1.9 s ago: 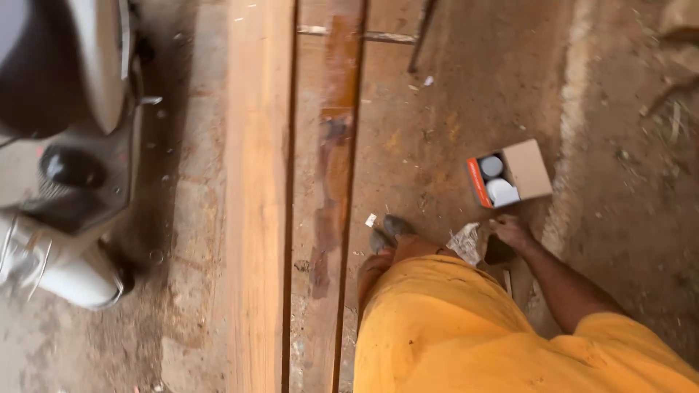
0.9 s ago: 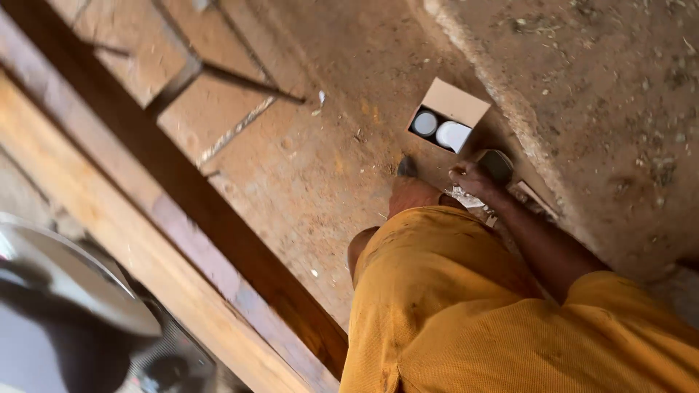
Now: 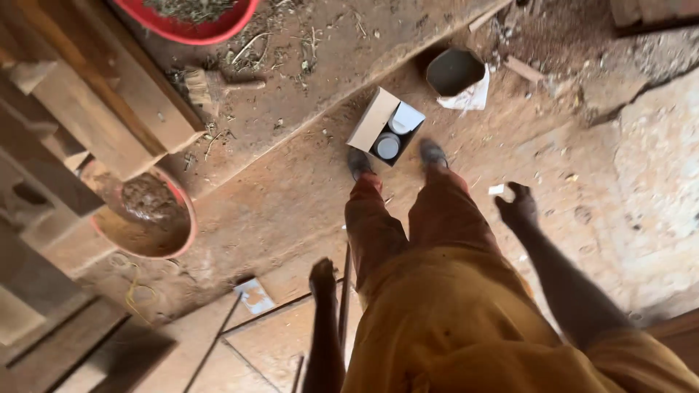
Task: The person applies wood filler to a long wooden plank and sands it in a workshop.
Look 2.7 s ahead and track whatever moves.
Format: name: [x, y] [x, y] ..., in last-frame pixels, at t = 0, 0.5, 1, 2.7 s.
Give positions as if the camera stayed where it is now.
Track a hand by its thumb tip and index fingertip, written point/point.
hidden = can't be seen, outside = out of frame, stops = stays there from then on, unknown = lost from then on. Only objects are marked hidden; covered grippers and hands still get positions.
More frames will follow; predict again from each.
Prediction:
stained white laminate sheet: [407, 117] [407, 117] [407, 117] [430, 110]
left hand: [330, 261]/[329, 257] [381, 175]/[379, 159] [413, 130]/[418, 121] [413, 109]/[411, 90]
right hand: [495, 198]/[509, 182] [426, 203]/[423, 197] [421, 163]/[427, 156] [418, 119]/[419, 116]

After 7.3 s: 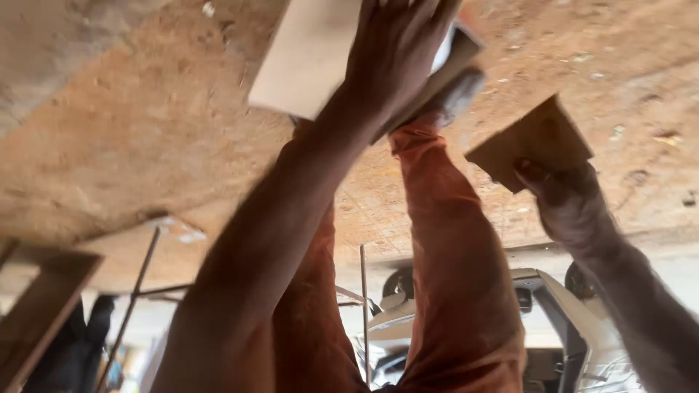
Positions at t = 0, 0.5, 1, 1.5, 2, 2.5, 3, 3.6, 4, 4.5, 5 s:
orange cardboard box with two jars: [410, 60] [381, 71] stops
stained white laminate sheet: [530, 142] outside outside outside outside outside outside outside outside outside outside
left hand: [439, 34]/[447, 11] outside/[452, 387] unknown
right hand: [507, 182]/[517, 162] outside outside outside outside outside outside outside outside outside outside

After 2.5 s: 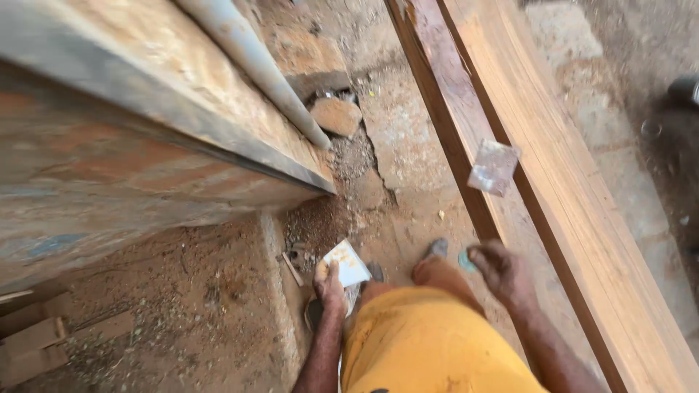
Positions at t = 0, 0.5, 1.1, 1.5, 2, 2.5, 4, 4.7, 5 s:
stained white laminate sheet: [346, 264] [403, 184] [419, 146] [404, 154] [455, 125] [468, 125] [468, 122] [468, 114] [469, 114]
square metal putty scraper: [493, 167] [495, 161] [503, 130] [516, 122] [497, 118] [495, 92] [465, 80] [478, 116] [484, 130]
left hand: [334, 259]/[335, 255] [387, 186]/[385, 190] [404, 146]/[403, 147] [393, 156]/[392, 157] [444, 121]/[438, 128] [459, 120]/[450, 129] [456, 105]/[450, 115] stops
right hand: [472, 253]/[474, 247] [508, 158]/[514, 155] [513, 138]/[526, 135] [525, 136]/[534, 131] [494, 126]/[499, 134] [496, 102]/[501, 101] [467, 92]/[474, 98] [478, 128]/[481, 135] [483, 144]/[484, 149]

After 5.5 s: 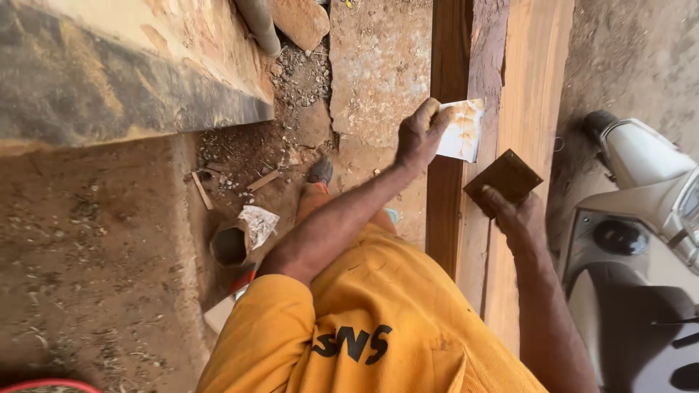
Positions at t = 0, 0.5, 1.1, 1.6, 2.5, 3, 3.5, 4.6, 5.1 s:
stained white laminate sheet: [459, 130] [430, 147] [438, 181] [413, 185] [404, 218] [415, 202] [415, 197] [407, 201] [403, 196]
square metal putty scraper: [502, 183] [484, 167] [488, 171] stops
left hand: [451, 112]/[441, 121] [421, 128]/[415, 138] [432, 163]/[429, 167] [418, 164]/[416, 163] [415, 172]/[414, 181] [427, 168]/[419, 169] [424, 184]/[427, 182] [414, 177]/[417, 177] [412, 171]/[407, 173]
right hand: [484, 195]/[489, 191] [473, 185]/[503, 166] [459, 172]/[455, 167] [440, 164]/[438, 159] [421, 188]/[423, 192] [439, 185]/[436, 182] [432, 190]/[425, 192] [418, 194]/[417, 194] [411, 195]/[411, 192]

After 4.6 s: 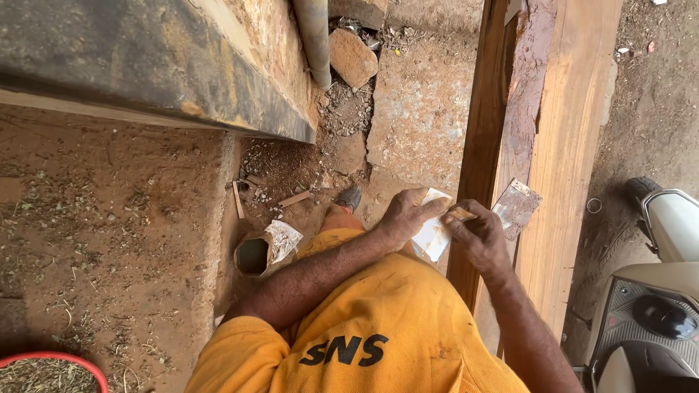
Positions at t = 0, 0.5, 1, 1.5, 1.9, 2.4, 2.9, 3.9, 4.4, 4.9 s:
stained white laminate sheet: [434, 225] [431, 220] [443, 191] [426, 188] [367, 157] [393, 182] [419, 185] [468, 62] [498, 45] [505, 43]
small broken-off white laminate strip: hidden hidden [455, 214] [447, 218] [470, 197] [424, 194] [440, 184] [537, 228] [555, 209] [554, 207]
left hand: [444, 203]/[446, 204] [442, 197]/[437, 200] [447, 200]/[447, 192] [424, 182]/[423, 184] [371, 160]/[367, 147] [406, 194]/[405, 184] [432, 187]/[432, 187] [455, 79]/[450, 72] [492, 63]/[491, 57] [502, 57]/[497, 47]
right hand: [445, 220]/[445, 220] [439, 219]/[439, 217] [446, 218]/[443, 215] [437, 221]/[437, 223] [461, 204]/[455, 204] [429, 202]/[431, 208] [420, 222]/[419, 209] [526, 241]/[530, 240] [545, 219]/[549, 218] [544, 217]/[549, 215]

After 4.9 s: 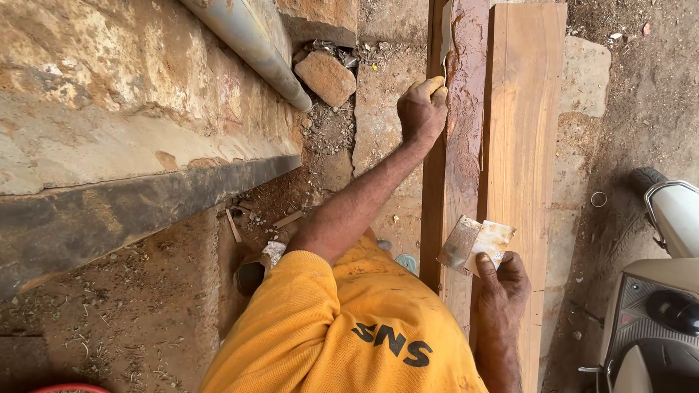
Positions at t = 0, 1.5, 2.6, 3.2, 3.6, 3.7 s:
stained white laminate sheet: [446, 74] [440, 74] [441, 84] [441, 88] stops
small broken-off white laminate strip: [490, 247] [509, 137] [501, 109] [493, 105] stops
left hand: [444, 88]/[439, 78] [430, 99]/[417, 63] [438, 107]/[436, 53] [436, 111]/[434, 50] stops
right hand: [481, 257]/[486, 254] [501, 148]/[505, 152] [495, 118]/[492, 122] [489, 114]/[487, 118] stops

